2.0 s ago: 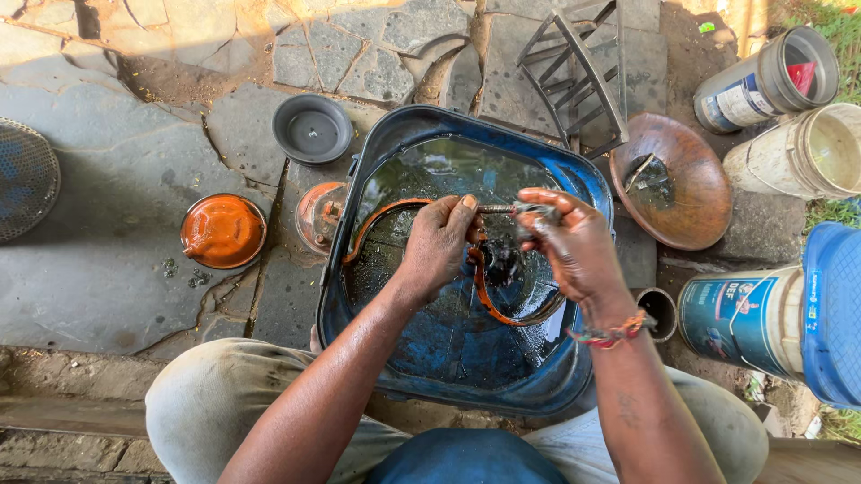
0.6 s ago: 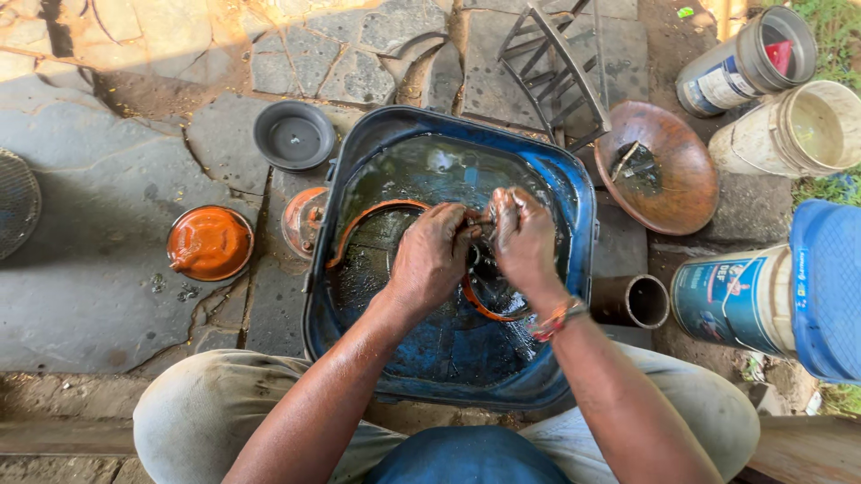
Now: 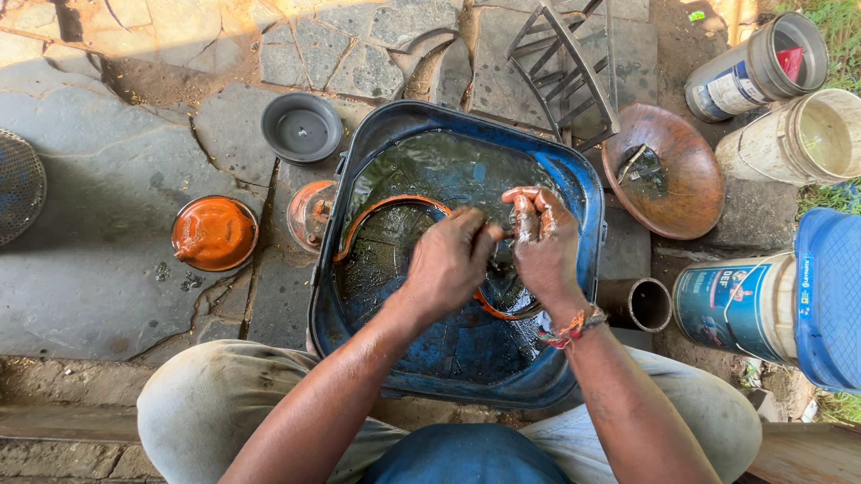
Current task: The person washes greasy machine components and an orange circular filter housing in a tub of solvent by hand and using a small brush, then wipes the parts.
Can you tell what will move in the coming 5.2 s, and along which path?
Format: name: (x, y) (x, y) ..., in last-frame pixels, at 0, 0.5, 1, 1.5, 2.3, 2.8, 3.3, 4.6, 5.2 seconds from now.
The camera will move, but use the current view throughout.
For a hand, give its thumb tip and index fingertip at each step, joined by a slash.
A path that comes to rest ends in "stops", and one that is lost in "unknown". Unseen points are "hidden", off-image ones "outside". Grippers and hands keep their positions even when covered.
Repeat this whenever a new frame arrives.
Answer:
metal bolt: (503, 234) (471, 191) (471, 195) (476, 194) (489, 234) (502, 230) hidden hidden (502, 210)
small dark grey rag: (517, 219) (546, 209) (550, 225) (493, 236) (506, 232) (515, 230) hidden hidden (507, 250)
left hand: (495, 224)/(484, 239) (468, 201)/(463, 224) (468, 201)/(460, 229) (470, 208)/(462, 227) (493, 234)/(476, 234) (490, 218)/(498, 243) (495, 229)/(479, 231) (492, 217)/(486, 239) (474, 206)/(476, 250)
right hand: (519, 198)/(507, 200) (553, 222)/(554, 191) (572, 229)/(568, 193) (511, 267)/(494, 225) (522, 201)/(506, 202) (546, 167)/(529, 178) (584, 153)/(536, 184) (558, 158)/(527, 174) (501, 249)/(505, 217)

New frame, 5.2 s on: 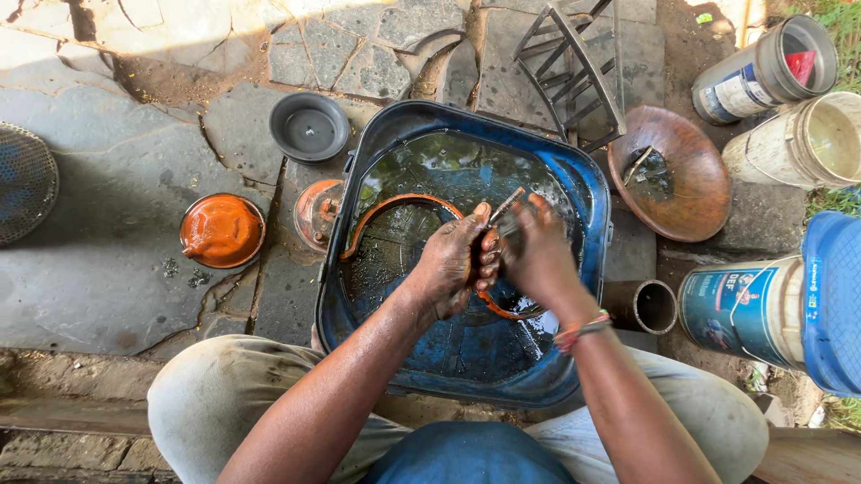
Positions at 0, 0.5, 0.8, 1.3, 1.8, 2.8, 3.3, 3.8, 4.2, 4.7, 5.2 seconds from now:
metal bolt: (504, 207) (514, 219) (507, 225) (510, 224) (487, 203) (509, 198) (496, 219) (487, 215) (487, 214) (493, 224) (501, 230)
small dark grey rag: (510, 247) (536, 203) (545, 207) (545, 205) (513, 239) (503, 231) stops
small metal nut: hidden hidden hidden hidden hidden (466, 200) (465, 204) (471, 202) (479, 205) (486, 219) (488, 219)
left hand: (477, 203)/(478, 247) (502, 222)/(493, 236) (503, 232)/(492, 228) (495, 213)/(491, 240) (473, 205)/(489, 238) (457, 187)/(462, 195) (450, 186)/(453, 195) (461, 192)/(458, 195) (471, 197)/(470, 200) (480, 208)/(476, 217) (479, 206)/(482, 205)
right hand: (503, 247)/(508, 215) (538, 229)/(531, 211) (528, 216)/(527, 211) (527, 203)/(524, 193) (529, 221)/(532, 211) (512, 206)/(512, 191) (495, 227)/(501, 213) (483, 224)/(492, 212) (489, 225)/(495, 222) (504, 227)/(502, 231) (496, 243)/(500, 230)

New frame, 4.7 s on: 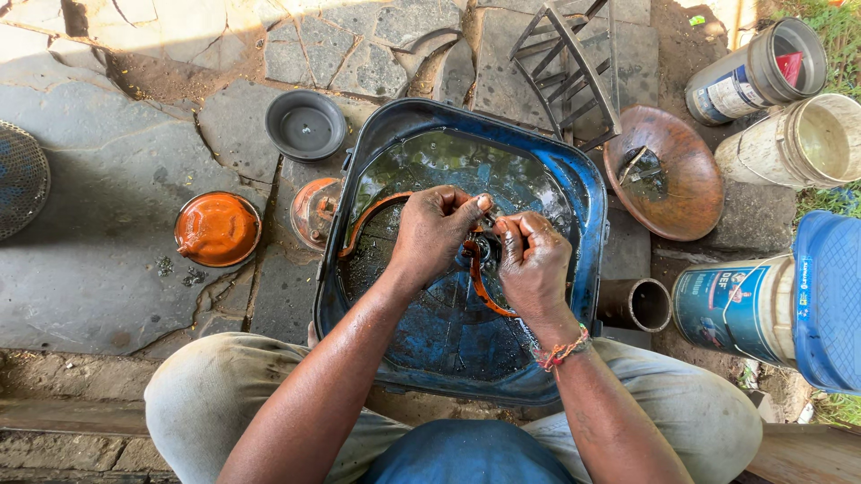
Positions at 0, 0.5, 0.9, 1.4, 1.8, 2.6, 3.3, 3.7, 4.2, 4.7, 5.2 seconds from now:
metal bolt: (494, 222) (502, 228) (497, 231) (497, 245) (508, 246) (499, 258) (499, 262) (497, 262) (504, 265) (499, 270) (492, 274)
left hand: (481, 205)/(477, 215) (480, 204)/(482, 203) (478, 208)/(484, 210) (476, 244)/(489, 240) (487, 249)/(500, 237) (483, 258)/(486, 245) (481, 264)/(489, 254) (482, 257)/(494, 247) (489, 263)/(493, 261) (480, 267)/(495, 243) (466, 270)/(481, 249)
right hand: (505, 225)/(503, 228) (496, 240)/(501, 228) (509, 232)/(503, 251) (506, 259)/(516, 251) (513, 263)/(518, 271) (519, 260)/(519, 256) (509, 271)/(514, 278) (502, 272)/(500, 283) (505, 280)/(499, 289) (508, 274)/(518, 272) (500, 282)/(511, 279)

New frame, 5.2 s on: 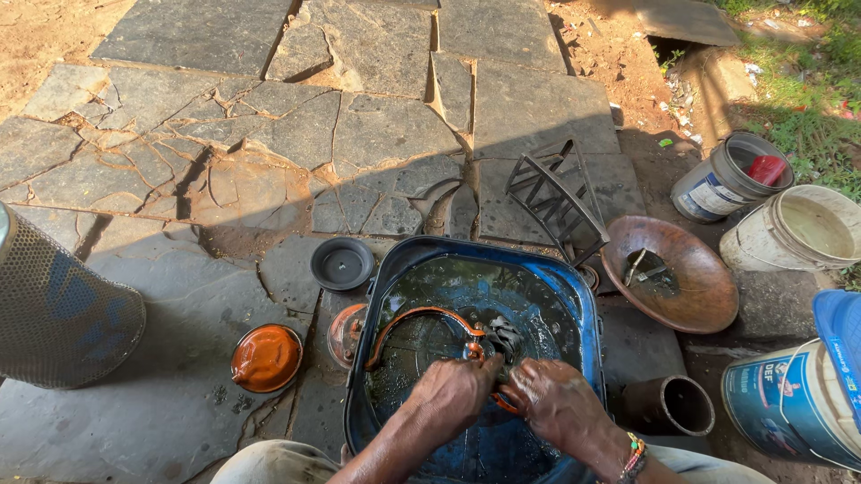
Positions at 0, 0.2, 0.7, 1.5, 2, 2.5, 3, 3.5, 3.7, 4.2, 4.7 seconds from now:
metal bolt: (500, 382) (502, 384) (502, 363) (502, 400) (510, 372) (516, 390) (512, 358) (512, 360) (509, 359) (512, 368) (494, 370)
left hand: (475, 380)/(488, 359) (480, 382)/(484, 376) (478, 371)/(496, 340) (479, 407)/(483, 399) (502, 386)/(506, 361) (512, 407)/(510, 383) (505, 347)/(500, 374) (502, 362)/(492, 381) (500, 365)/(492, 360) (501, 358)/(493, 378) (483, 341)/(481, 369)
right hand: (510, 389)/(521, 385) (512, 391)/(517, 401) (509, 369)/(515, 370) (510, 405)/(523, 402) (521, 371)/(515, 389) (500, 403)/(499, 399) (514, 356)/(517, 355) (527, 358)/(520, 351) (523, 366)/(516, 365) (523, 360)/(519, 357) (512, 361)/(505, 357)

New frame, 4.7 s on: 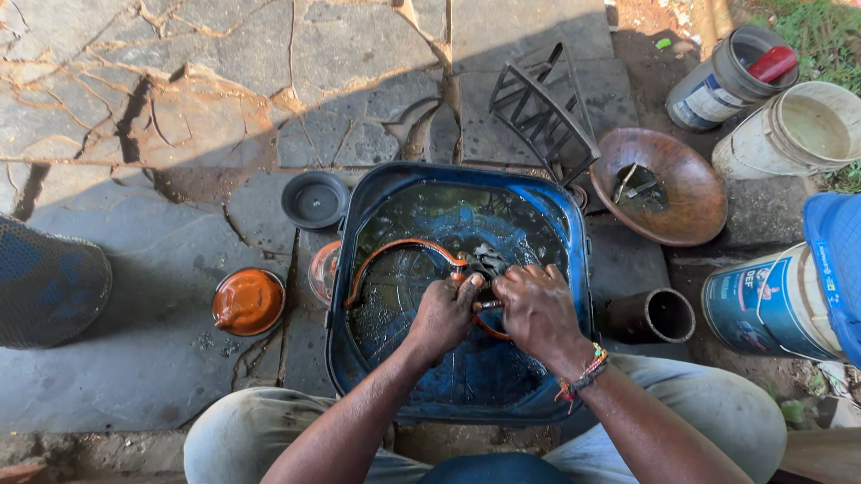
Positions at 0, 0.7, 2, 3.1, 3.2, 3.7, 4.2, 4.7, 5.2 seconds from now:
metal bolt: (490, 304) (492, 293) (487, 297) (476, 289) (475, 292) (481, 294) (486, 270) (512, 257) (504, 212)
small metal nut: hidden hidden hidden hidden hidden (465, 278) (454, 266) (446, 260) (443, 262)
left hand: (477, 276)/(476, 304) (489, 292)/(476, 290) (473, 282)/(466, 309) (469, 270)/(461, 295) (469, 270)/(463, 291) (464, 266)/(458, 288) (441, 259)/(456, 260) (440, 254)/(446, 257) (441, 257)/(441, 250)
right hand: (507, 294)/(500, 291) (511, 294)/(498, 291) (487, 314)/(480, 304) (480, 288)/(475, 308) (481, 289)/(477, 313) (475, 291)/(479, 291) (498, 278)/(494, 270) (508, 267)/(504, 259) (504, 216)/(507, 209)

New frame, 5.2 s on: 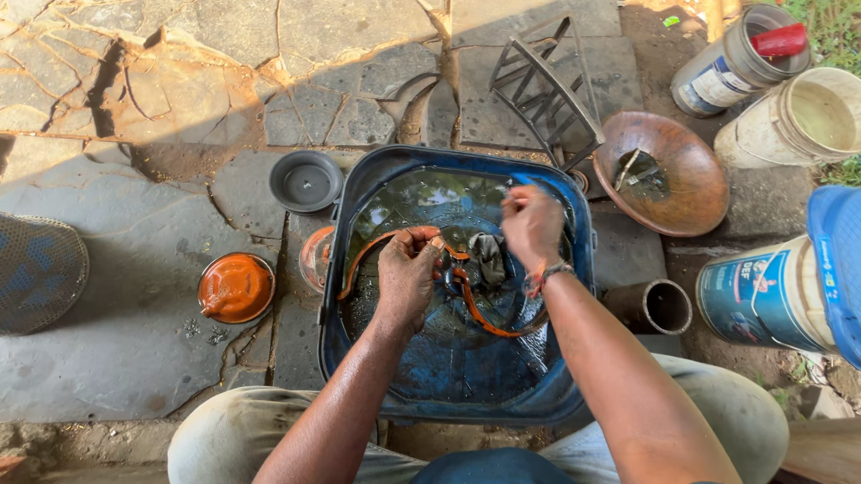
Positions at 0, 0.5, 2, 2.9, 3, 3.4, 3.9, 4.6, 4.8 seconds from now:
metal bolt: (506, 196) (481, 214) (466, 247) (475, 259) (475, 258) (467, 261) (471, 263) stops
small metal nut: (441, 247) (436, 241) (453, 240) (462, 251) (457, 249) (453, 251) (460, 252) stops
left hand: (440, 242)/(439, 235) (434, 237)/(436, 232) (448, 242)/(456, 227) (453, 245)/(458, 249) (450, 240)/(453, 249) (448, 239)/(452, 249) (459, 243)/(463, 250) stops
right hand: (505, 200)/(508, 193) (487, 207)/(489, 205) (474, 260)/(487, 266) (481, 255)/(478, 283) (478, 273)/(484, 277) (477, 274)/(486, 274) (487, 274)/(490, 277) (490, 266)/(490, 281) (494, 273)/(500, 287)

